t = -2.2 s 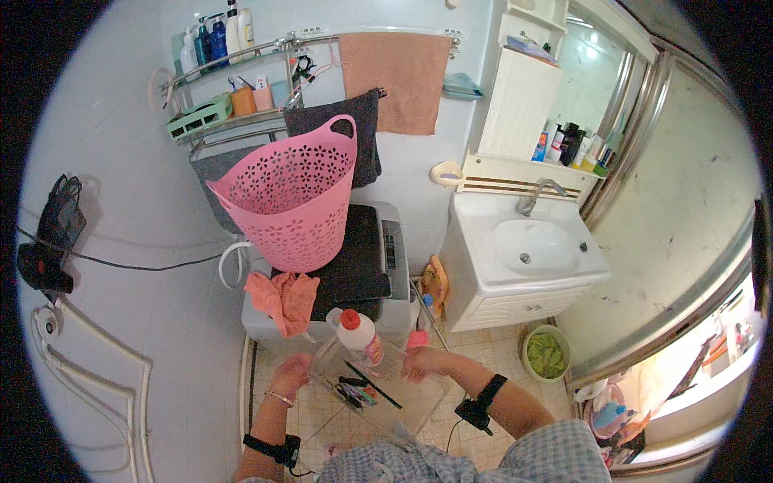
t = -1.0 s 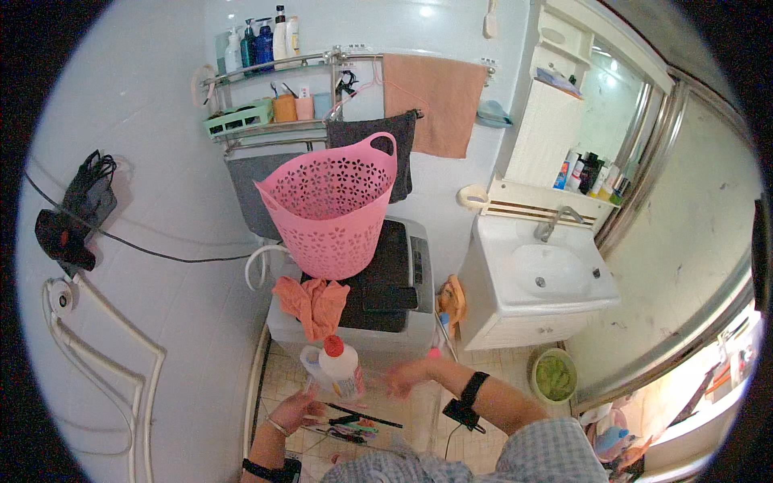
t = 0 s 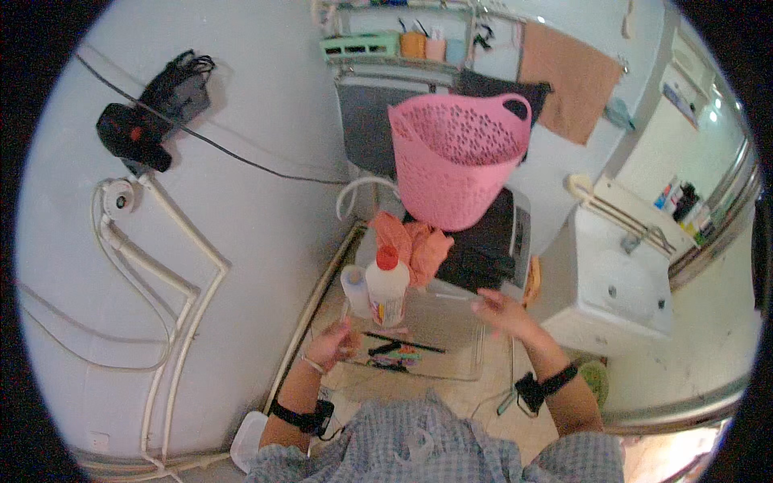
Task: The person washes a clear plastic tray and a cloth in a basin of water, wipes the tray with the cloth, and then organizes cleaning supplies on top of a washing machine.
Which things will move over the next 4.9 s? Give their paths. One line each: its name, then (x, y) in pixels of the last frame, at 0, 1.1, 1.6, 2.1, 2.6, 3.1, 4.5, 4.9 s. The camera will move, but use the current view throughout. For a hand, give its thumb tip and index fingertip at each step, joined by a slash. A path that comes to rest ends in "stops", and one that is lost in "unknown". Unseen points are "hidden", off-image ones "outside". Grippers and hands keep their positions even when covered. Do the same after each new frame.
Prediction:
clear plastic tray with bottles and small tools: (411, 336) (377, 313) (393, 315) (404, 316) (399, 310) (401, 313) (500, 343) (519, 359)
left hand: (346, 321)/(354, 322) (303, 305)/(316, 310) (318, 304)/(331, 312) (321, 305)/(337, 306) (319, 299)/(336, 308) (318, 300)/(337, 304) (436, 319)/(438, 312) (470, 337)/(466, 322)
right hand: (474, 309)/(482, 291) (430, 317)/(436, 302) (453, 325)/(457, 303) (468, 326)/(471, 300) (465, 319)/(467, 296) (467, 320)/(471, 296) (555, 361)/(557, 341) (565, 377)/(571, 360)

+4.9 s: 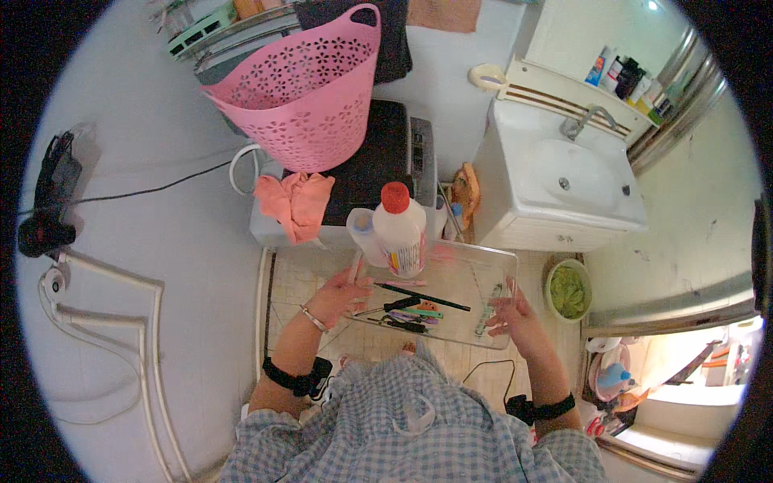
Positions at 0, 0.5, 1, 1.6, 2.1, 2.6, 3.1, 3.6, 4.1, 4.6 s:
clear plastic tray with bottles and small tools: (432, 293) (458, 302) (462, 301) (474, 302) (458, 297) (450, 294) (447, 294) (459, 287) (474, 283) (474, 283)
pink lidded plastic box: (441, 247) (441, 247) (441, 247) (441, 247) (441, 247) (444, 251) (441, 250) (461, 248) (499, 258) (477, 286)
left hand: (361, 284)/(363, 265) (405, 300)/(403, 278) (407, 313)/(419, 294) (433, 285)/(433, 279) (416, 275)/(418, 271) (424, 256)/(426, 240) (423, 256)/(426, 234) (441, 255)/(439, 231) (466, 273)/(469, 241) (454, 304)/(471, 296)
right hand: (499, 304)/(508, 279) (505, 326)/(517, 308) (498, 327)/(508, 321) (473, 339)/(484, 336) (459, 333)/(468, 331) (455, 323)/(464, 319) (453, 318)/(460, 315) (452, 312)/(463, 312) (446, 310)/(444, 310) (454, 320)/(450, 320)

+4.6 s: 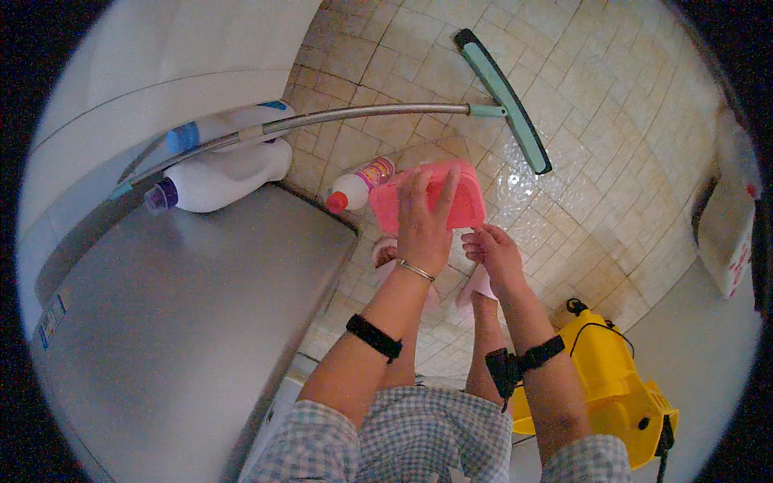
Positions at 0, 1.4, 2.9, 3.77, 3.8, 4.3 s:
clear plastic tray with bottles and small tools: (415, 182) (415, 182) (384, 177) (340, 162) (337, 163) (330, 168)
pink lidded plastic box: (428, 198) (449, 182) (423, 151) (340, 127) (338, 127) (332, 130)
left hand: (442, 217)/(455, 170) (438, 206)/(448, 168) (396, 206)/(400, 204) (342, 189)/(347, 179) (346, 189)/(351, 179) (362, 208)/(384, 206)
right hand: (479, 228)/(472, 228) (484, 212)/(459, 205) (446, 179)/(454, 169) (366, 138)/(383, 122) (367, 138)/(385, 122) (425, 209)/(436, 205)

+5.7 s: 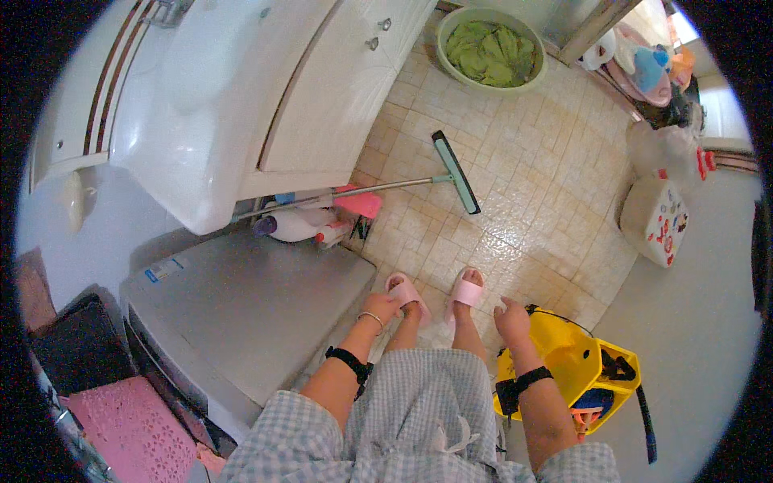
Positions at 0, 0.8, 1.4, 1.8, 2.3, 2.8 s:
left hand: (400, 304)/(396, 310) (361, 310)/(356, 283) (310, 339)/(304, 306) (249, 373)/(244, 345) (231, 416)/(224, 397) (208, 446)/(202, 445)
right hand: (498, 311)/(505, 300) (545, 319)/(554, 291) (615, 300)/(614, 276) (646, 286)/(635, 273) (543, 185)/(530, 170) (224, 337)/(218, 307)

